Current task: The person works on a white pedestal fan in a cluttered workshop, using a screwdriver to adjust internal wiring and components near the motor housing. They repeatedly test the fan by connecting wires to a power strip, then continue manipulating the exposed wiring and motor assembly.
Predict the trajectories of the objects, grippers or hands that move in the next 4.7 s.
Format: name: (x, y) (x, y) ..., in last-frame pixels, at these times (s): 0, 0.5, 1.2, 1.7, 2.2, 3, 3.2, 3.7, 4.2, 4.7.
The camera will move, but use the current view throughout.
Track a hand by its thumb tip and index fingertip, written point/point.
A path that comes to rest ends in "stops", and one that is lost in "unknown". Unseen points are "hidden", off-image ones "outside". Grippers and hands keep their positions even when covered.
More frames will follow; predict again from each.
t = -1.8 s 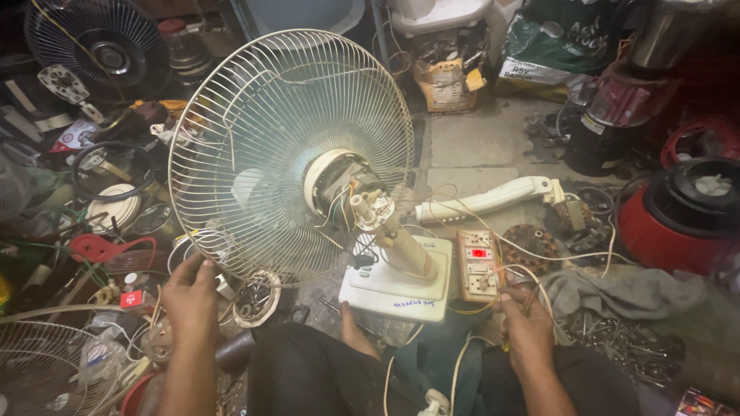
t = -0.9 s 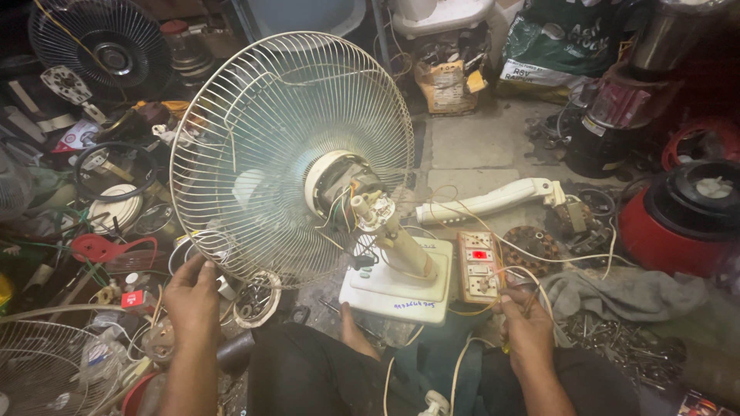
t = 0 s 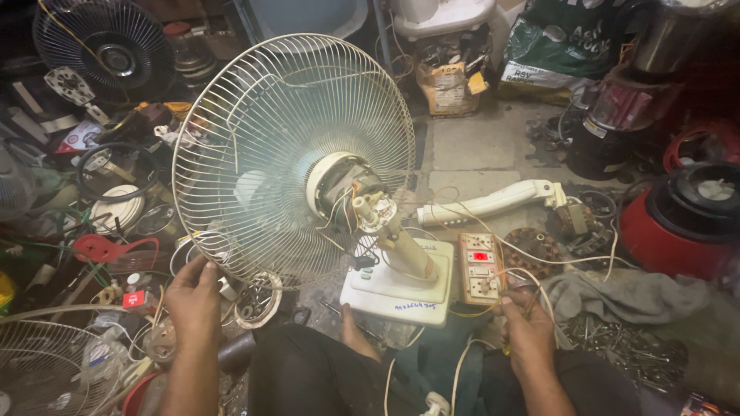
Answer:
white fan with blue blades: (333, 187) (333, 187) (333, 187) (325, 193) (326, 194) (327, 191) (326, 194) (321, 197) (327, 202) (326, 196)
white power cord: (540, 285) (539, 285) (540, 285) (540, 283) (542, 282) (541, 280) (541, 285) (542, 287) (544, 285) (566, 299)
left hand: (211, 263)/(210, 253) (212, 264)/(211, 254) (211, 264)/(210, 254) (234, 315)/(224, 304) (248, 320)/(225, 308) (225, 301)/(215, 290) (227, 307)/(219, 296) (206, 233)/(227, 224) (237, 216)/(257, 211) (253, 201)/(272, 197)
right hand: (506, 301)/(504, 295) (506, 301)/(503, 296) (506, 300)/(504, 295) (505, 301)/(502, 295) (506, 299)/(504, 293) (502, 301)/(503, 295) (497, 299)/(513, 288) (481, 290)/(494, 285) (484, 278)/(498, 281) (488, 305)/(492, 306)

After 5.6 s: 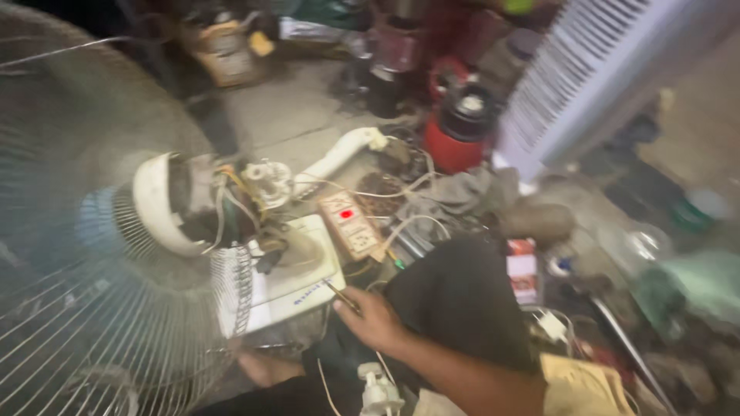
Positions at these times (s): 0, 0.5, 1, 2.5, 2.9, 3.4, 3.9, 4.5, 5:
white fan with blue blades: (168, 214) (168, 214) (168, 214) (169, 204) (182, 178) (184, 177) (184, 180) (175, 188) (173, 195)
yellow tester screwdriver: (346, 300) (355, 299) (355, 310) (332, 150) (340, 177) (341, 189) (310, 181) (299, 188) (299, 187)
left hand: (217, 139)/(229, 132) outside outside (300, 172)/(244, 129) (296, 201)/(247, 147) (293, 209)/(240, 147) (292, 203)/(242, 142) (288, 210)/(231, 148) (283, 214)/(222, 157)
right hand: (339, 307)/(341, 298) (346, 304)/(340, 305) (354, 296)/(349, 312) (338, 154)/(331, 140) (338, 183)/(333, 164) (334, 190)/(327, 176) (330, 195)/(320, 176) (317, 191)/(302, 190) (317, 195)/(300, 185)

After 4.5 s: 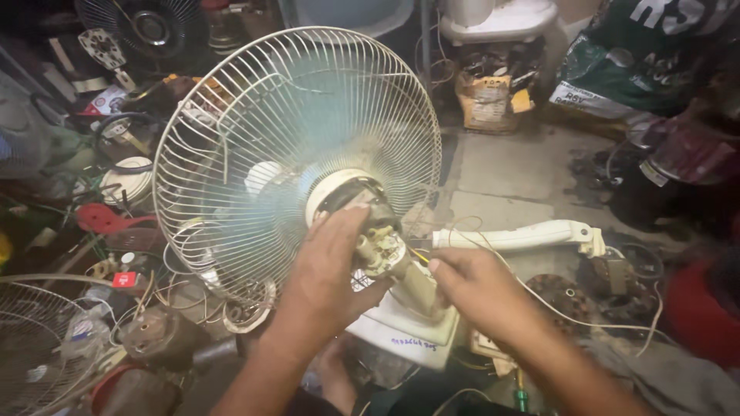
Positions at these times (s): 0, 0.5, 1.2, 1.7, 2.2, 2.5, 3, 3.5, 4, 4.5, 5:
white fan with blue blades: (338, 202) (330, 207) (330, 207) (327, 206) (326, 206) (327, 205) (321, 206) (323, 209) (334, 212) stops
yellow tester screwdriver: (423, 259) (424, 257) (424, 260) (412, 274) (406, 273) (391, 255) (394, 245) (433, 244) hidden hidden hidden
left hand: (388, 277)/(365, 206) (378, 278)/(354, 209) (379, 279)/(350, 205) (380, 278)/(348, 206) (379, 280)/(346, 205) (381, 275)/(349, 202) (382, 272)/(347, 193) (345, 246)/(354, 189) (350, 239)/(359, 179) stops
right hand: (435, 272)/(427, 261) (432, 276)/(427, 256) (432, 267)/(434, 258) (408, 280)/(411, 257) (398, 275)/(400, 256) (402, 259)/(398, 243) (398, 253)/(406, 238) (428, 263)/(439, 232) (404, 254)/(432, 201) (413, 251)/(435, 199) (401, 252)/(428, 202)

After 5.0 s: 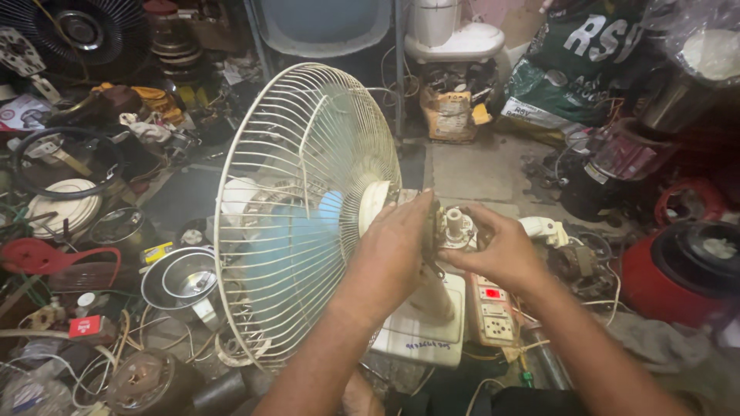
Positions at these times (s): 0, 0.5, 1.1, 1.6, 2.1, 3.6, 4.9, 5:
white fan with blue blades: (368, 223) (368, 225) (368, 222) (370, 222) (372, 223) (371, 225) (393, 201) (391, 203)
yellow tester screwdriver: hidden hidden (484, 217) (480, 220) hidden hidden (479, 192) (476, 197)
left hand: (416, 253)/(426, 191) (414, 246)/(425, 193) (421, 245)/(430, 191) (421, 249)/(432, 195) (432, 244)/(444, 207) (434, 237)/(437, 184) (439, 215)/(446, 164) (438, 217)/(444, 165)
right hand: (444, 258)/(457, 210) (442, 257)/(450, 211) (443, 253)/(452, 212) (444, 255)/(454, 210) (445, 249)/(450, 208) (466, 219)/(465, 190) (455, 204)/(453, 179) (453, 205)/(454, 179)

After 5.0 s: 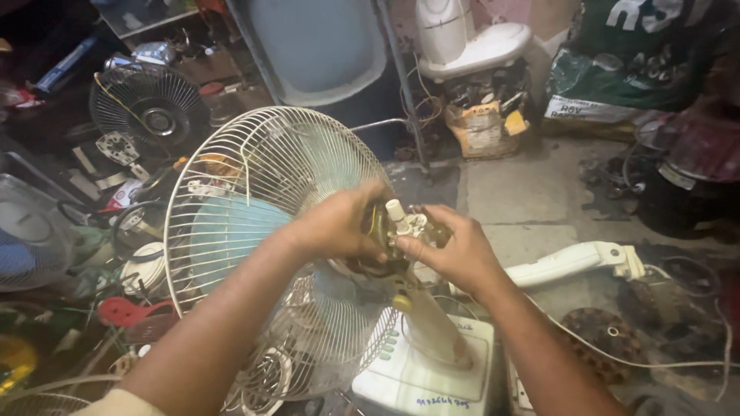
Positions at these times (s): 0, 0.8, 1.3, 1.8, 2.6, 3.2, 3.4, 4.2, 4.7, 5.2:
white fan with blue blades: (330, 247) (322, 252) (319, 255) (318, 257) (313, 255) (316, 258) stops
yellow tester screwdriver: (435, 231) hidden hidden hidden (454, 242) (459, 244) (459, 244) (444, 238) (440, 239) (436, 239)
left hand: (381, 259)/(390, 200) (384, 271)/(375, 222) (381, 277)/(376, 224) (379, 275)/(375, 221) (380, 275)/(368, 200) (382, 277)/(371, 201) (382, 277)/(372, 202) (383, 275)/(377, 203) (383, 277)/(379, 209) (379, 283)/(377, 210)
right hand: (401, 243)/(413, 212) (397, 269)/(411, 222) (397, 278)/(407, 230) (403, 283)/(412, 229) (438, 257)/(435, 236) (449, 257)/(436, 234) (446, 263)/(434, 239) (437, 235)/(460, 241) (440, 235)/(464, 239) (424, 251)/(442, 239)

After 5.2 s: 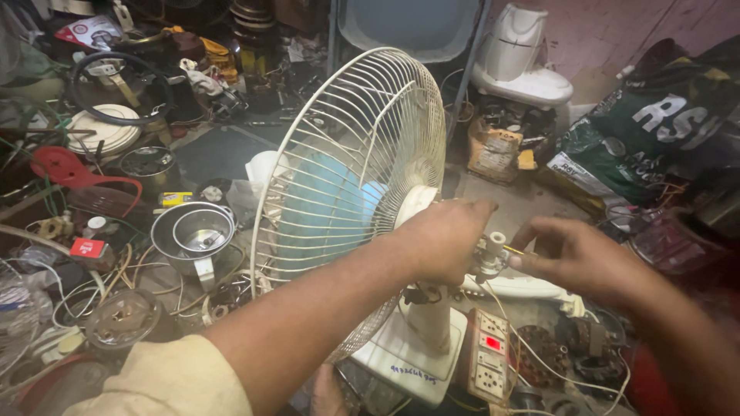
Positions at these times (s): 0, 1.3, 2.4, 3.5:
white fan with blue blades: (405, 225) (474, 219) stops
yellow tester screwdriver: (518, 252) (502, 292) (539, 290) (529, 285)
left hand: (465, 273)/(485, 206) (474, 297)/(496, 248) (476, 299)/(497, 245) (493, 294)/(517, 242)
right hand: (511, 259)/(515, 253) (519, 321)/(511, 297) (540, 298)/(539, 288) (528, 298)/(515, 277)

